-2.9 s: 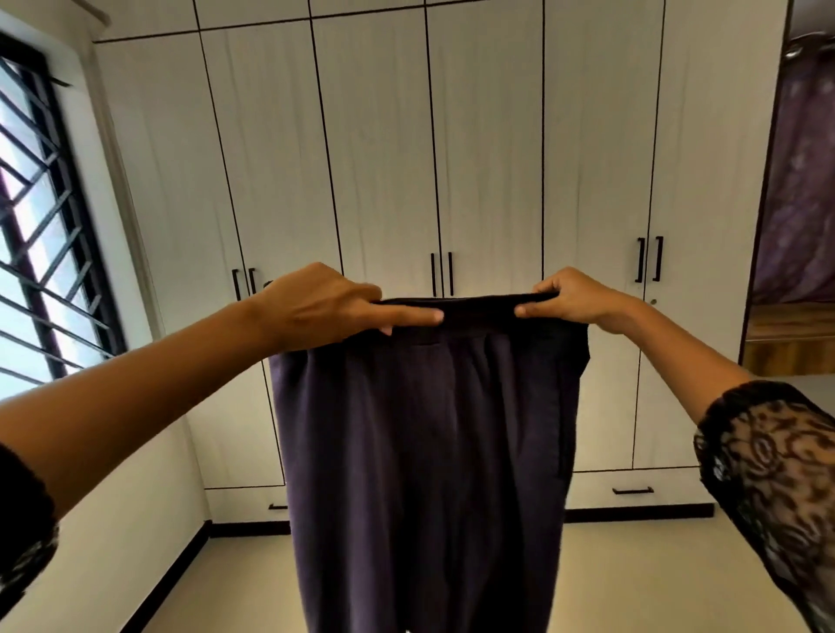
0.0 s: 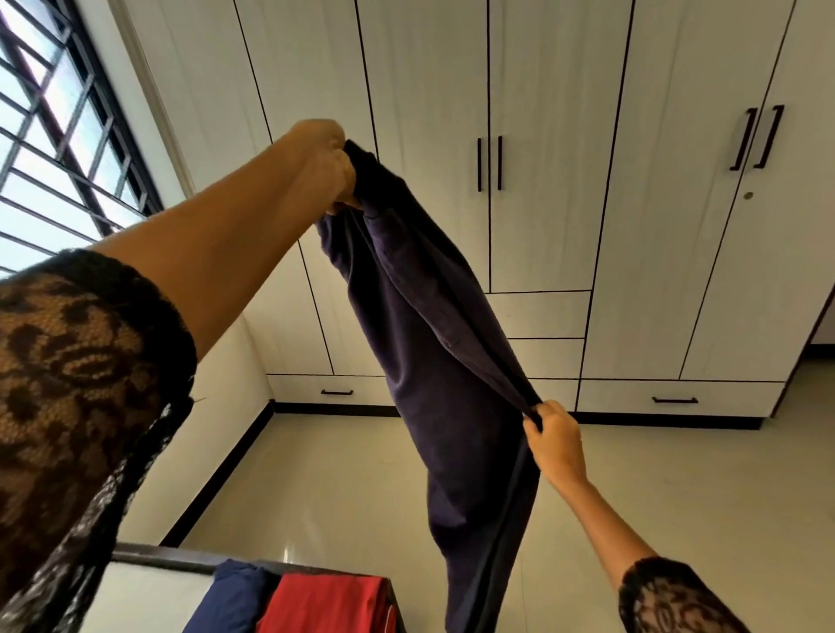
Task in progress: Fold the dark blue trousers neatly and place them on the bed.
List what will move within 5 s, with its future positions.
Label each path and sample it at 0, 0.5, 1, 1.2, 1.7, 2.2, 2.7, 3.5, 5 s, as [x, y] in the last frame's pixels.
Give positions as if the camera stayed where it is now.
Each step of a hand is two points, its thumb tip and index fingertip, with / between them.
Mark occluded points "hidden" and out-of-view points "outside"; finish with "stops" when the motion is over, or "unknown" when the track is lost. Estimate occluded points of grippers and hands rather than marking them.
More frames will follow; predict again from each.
dark blue trousers: [450, 378] [342, 425] [36, 561] outside outside outside outside outside outside
right hand: [528, 421]/[528, 420] [443, 439]/[441, 419] [253, 452]/[244, 438] [147, 521]/[133, 502] outside outside outside outside outside

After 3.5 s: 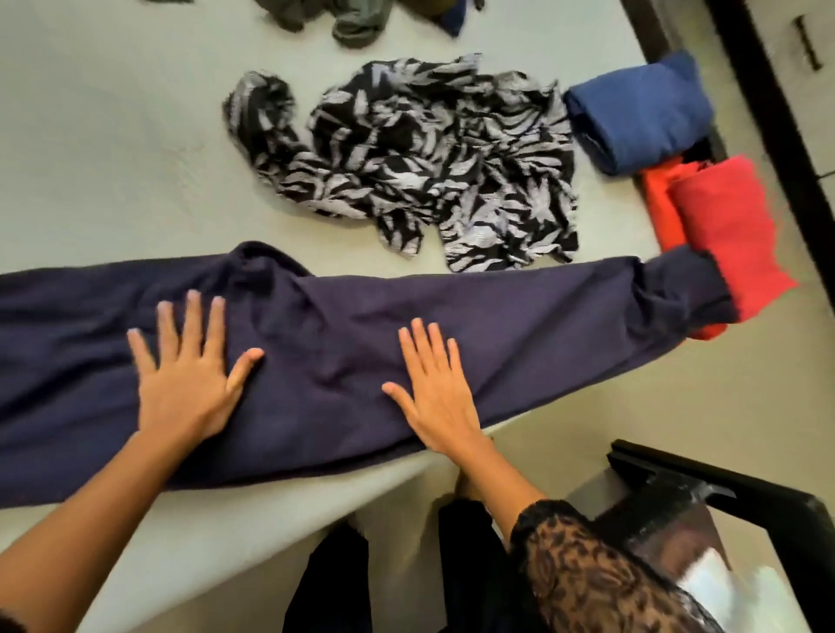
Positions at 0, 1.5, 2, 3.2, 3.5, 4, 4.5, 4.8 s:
dark blue trousers: [320, 365] [593, 343] [388, 351] [356, 363] [239, 386] [144, 381] [158, 369] [112, 382]
left hand: [262, 342]/[209, 298] [649, 348]/[616, 302] [476, 286]/[453, 295] [516, 359]/[475, 320] [351, 307]/[366, 288] [312, 392]/[296, 329] [249, 345]/[234, 352] [171, 330]/[165, 335]
right hand: [387, 374]/[407, 331] [760, 298]/[758, 291] [500, 367]/[504, 329] [574, 341]/[566, 323] [424, 359]/[430, 295] [333, 368]/[336, 328] [334, 331]/[366, 280] [301, 356]/[328, 300]

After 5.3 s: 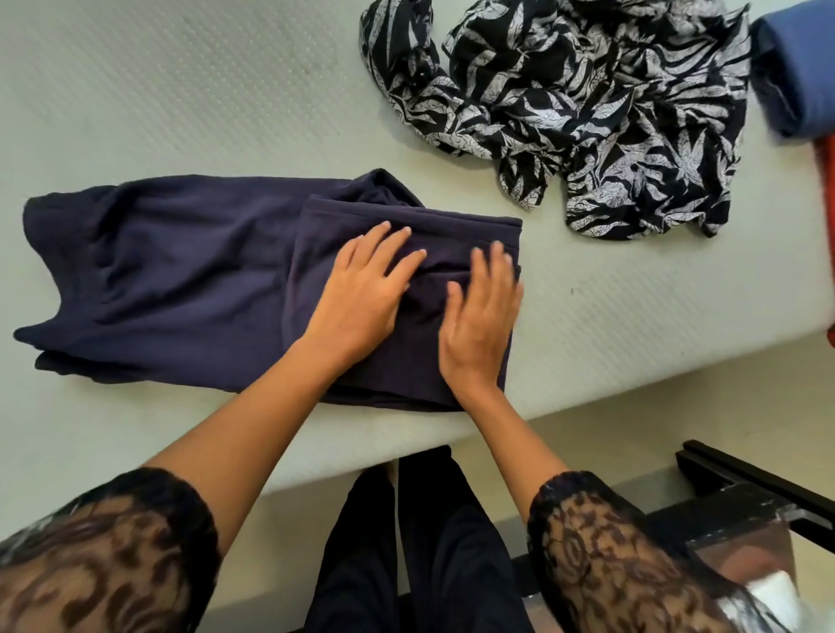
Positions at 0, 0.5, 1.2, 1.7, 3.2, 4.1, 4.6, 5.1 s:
dark blue trousers: [274, 287] [321, 261] [338, 257] [302, 287] [241, 247] [269, 274] [219, 279] [148, 269]
left hand: [395, 279]/[408, 251] [519, 252]/[519, 226] [504, 176]/[483, 175] [455, 263]/[468, 222] [50, 294]/[29, 313] [341, 333]/[333, 269] [283, 304]/[268, 242] [58, 254]/[76, 252]
right hand: [453, 279]/[474, 251] [494, 330]/[507, 341] [509, 352]/[507, 385] [457, 286]/[469, 248] [43, 196]/[78, 163] [474, 312]/[525, 305] [341, 260]/[372, 217] outside

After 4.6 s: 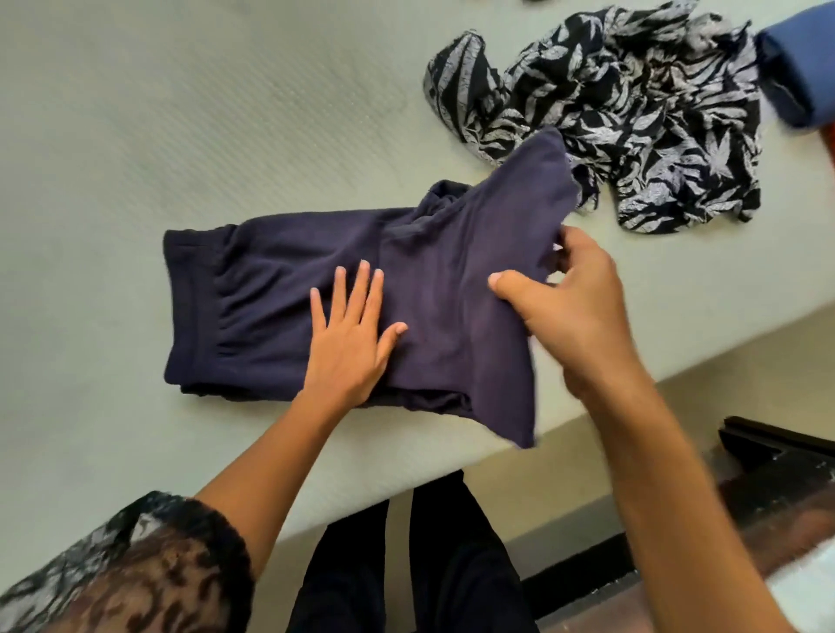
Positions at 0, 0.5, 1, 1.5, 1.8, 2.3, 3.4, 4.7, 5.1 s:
dark blue trousers: [385, 300] [281, 302] [277, 294] [263, 281] [273, 281] [280, 306] [277, 307] [829, 233] outside
left hand: [406, 319]/[375, 268] [188, 299]/[198, 296] [183, 302]/[144, 271] [379, 227]/[357, 187] [381, 209]/[362, 199] [196, 179]/[202, 180] [218, 290]/[197, 317] [801, 158]/[788, 124] [824, 227]/outside
right hand: [494, 273]/[514, 235] [124, 285]/[142, 251] [268, 364]/[324, 310] [385, 418]/[383, 387] [382, 416]/[388, 424] [289, 324]/[313, 287] [306, 332]/[375, 257] [820, 275]/outside [818, 230]/outside

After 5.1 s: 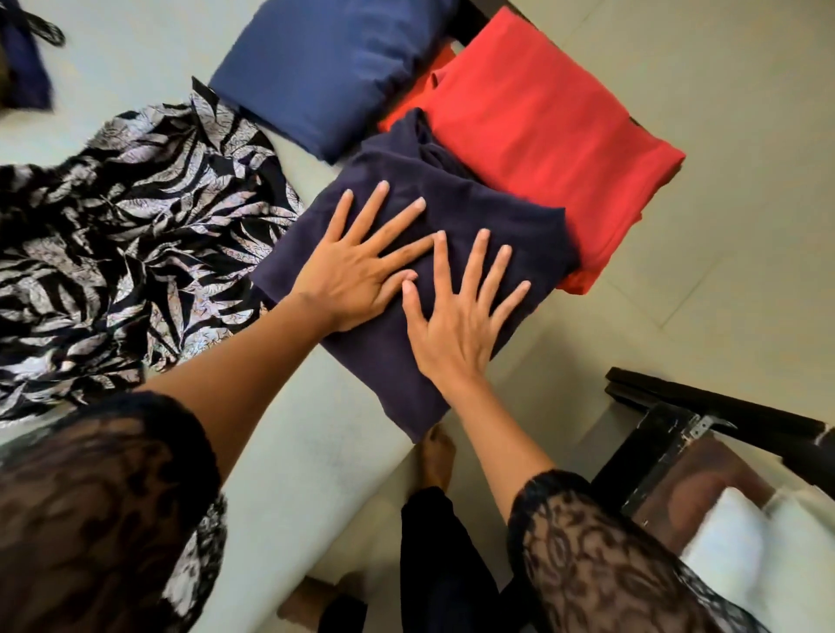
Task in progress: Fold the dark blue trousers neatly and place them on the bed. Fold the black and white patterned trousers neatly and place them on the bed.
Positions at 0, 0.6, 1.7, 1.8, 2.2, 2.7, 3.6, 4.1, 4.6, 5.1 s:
left hand: [412, 270]/[430, 229] [112, 311]/outside unknown
right hand: [405, 278]/[444, 233] [153, 340]/[142, 230] unknown

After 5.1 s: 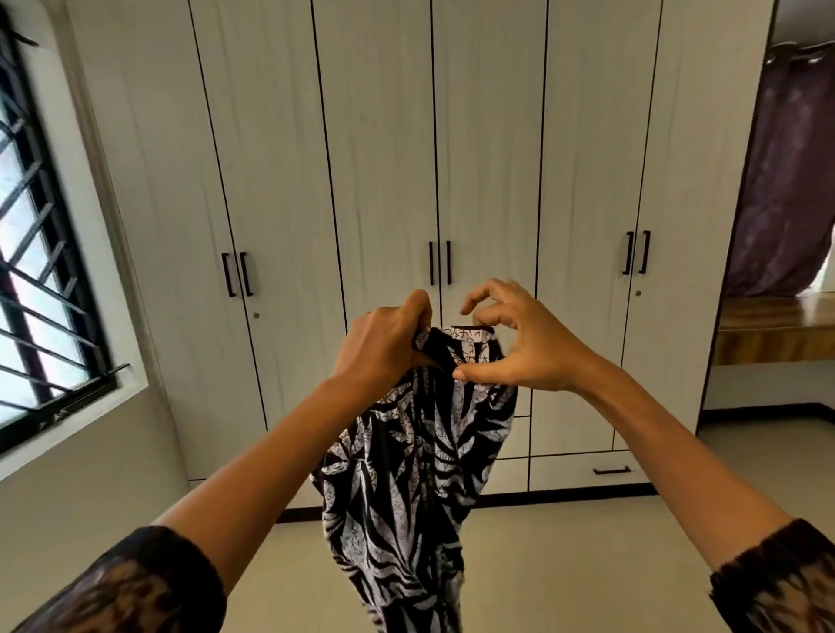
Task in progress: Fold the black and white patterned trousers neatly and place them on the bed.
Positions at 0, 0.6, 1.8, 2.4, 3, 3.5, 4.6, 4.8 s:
black and white patterned trousers: [411, 470] [442, 453] [459, 447] [464, 476] [464, 471] [470, 464] [495, 459] [496, 469]
left hand: [440, 352]/[421, 314] [409, 376]/[437, 310] [397, 353]/[409, 306] [438, 346]/[427, 320] [464, 374]/[457, 319] [449, 367]/[514, 310] [465, 279]/[466, 275] [479, 276]/[475, 272]
right hand: [447, 376]/[467, 348] [512, 271]/[534, 265] [535, 301]/[532, 291] [455, 349]/[458, 301] [486, 368]/[475, 356] [507, 328]/[511, 315] [560, 478]/[548, 468] [531, 502]/[520, 482]

